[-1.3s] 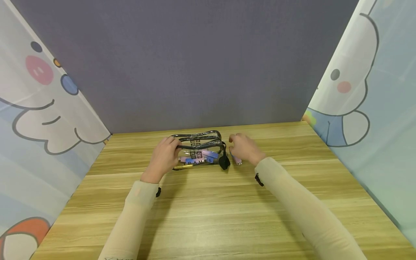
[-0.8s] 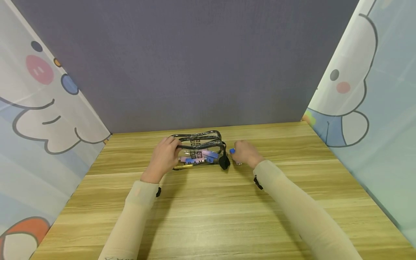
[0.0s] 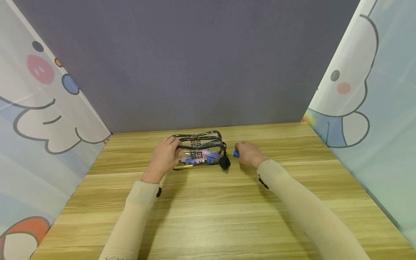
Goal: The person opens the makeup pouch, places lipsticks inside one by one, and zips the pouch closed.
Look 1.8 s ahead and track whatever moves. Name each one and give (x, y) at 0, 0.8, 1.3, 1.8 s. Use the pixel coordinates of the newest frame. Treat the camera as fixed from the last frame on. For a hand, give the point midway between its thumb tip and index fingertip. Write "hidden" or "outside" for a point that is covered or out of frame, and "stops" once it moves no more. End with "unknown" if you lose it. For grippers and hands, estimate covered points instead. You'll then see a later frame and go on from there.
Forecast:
blue and pink lipstick: (238, 155) (237, 150) (235, 142) hidden
right hand: (239, 157) (236, 152) (234, 143) unknown

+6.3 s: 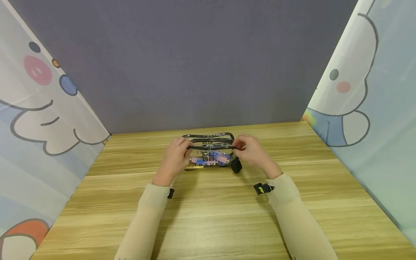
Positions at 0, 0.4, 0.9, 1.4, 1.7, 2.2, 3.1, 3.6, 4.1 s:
left hand: (191, 149) (194, 149) (187, 150) (179, 147) (178, 150) (180, 156) stops
right hand: (234, 151) (238, 152) (242, 146) (239, 144) (237, 145) (234, 150) stops

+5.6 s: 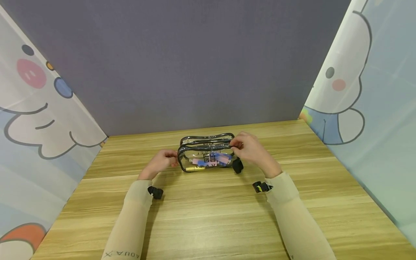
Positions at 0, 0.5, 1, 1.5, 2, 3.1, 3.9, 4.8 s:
left hand: (175, 161) (175, 160) (174, 159) (175, 158) (175, 158) (172, 153) (178, 148) (178, 148)
right hand: (231, 149) (231, 149) (221, 150) (194, 153) (188, 152) (189, 152) (189, 152) (199, 153)

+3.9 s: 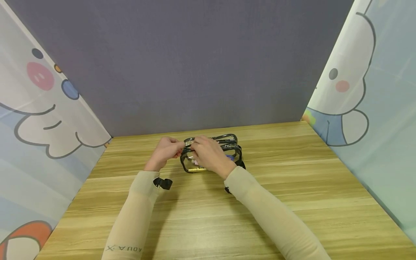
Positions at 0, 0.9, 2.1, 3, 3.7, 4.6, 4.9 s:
left hand: (181, 148) (180, 149) (184, 147) (186, 146) (197, 146) (191, 150) (189, 153)
right hand: (191, 153) (201, 154) (209, 152) stops

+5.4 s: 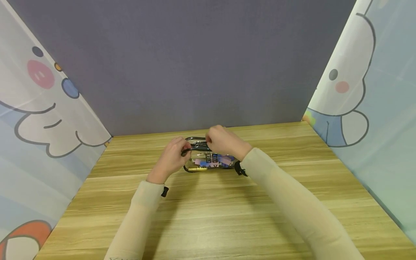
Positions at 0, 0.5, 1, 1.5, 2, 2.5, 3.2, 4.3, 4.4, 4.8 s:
right hand: (211, 146) (198, 145) (197, 144) (200, 143) (203, 143) (205, 142) (208, 143) (221, 140) stops

